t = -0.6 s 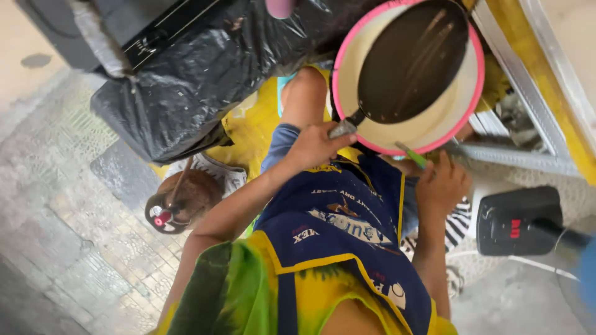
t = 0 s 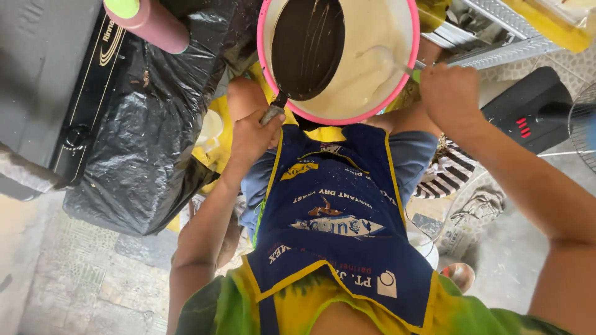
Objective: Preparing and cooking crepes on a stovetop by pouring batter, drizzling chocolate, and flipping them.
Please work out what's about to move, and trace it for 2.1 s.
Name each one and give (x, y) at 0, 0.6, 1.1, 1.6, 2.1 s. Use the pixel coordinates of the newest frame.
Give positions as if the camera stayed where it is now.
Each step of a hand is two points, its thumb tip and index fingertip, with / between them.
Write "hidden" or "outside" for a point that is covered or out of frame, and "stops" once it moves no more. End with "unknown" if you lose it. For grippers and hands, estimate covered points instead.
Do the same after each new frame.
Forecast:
small black crepe pan: (308, 47) (324, 33) (299, 27) (340, 23) (364, 61)
ladle with green handle: (396, 63) (370, 61) (369, 13) (357, 64) (399, 55)
left hand: (286, 117)/(273, 131) (291, 87)/(279, 105) (277, 97)/(290, 114) (312, 92)/(319, 109) (325, 121)/(315, 130)
right hand: (435, 86)/(433, 88) (431, 103)/(429, 76) (427, 75)/(425, 45) (416, 115)/(414, 91) (429, 114)/(437, 94)

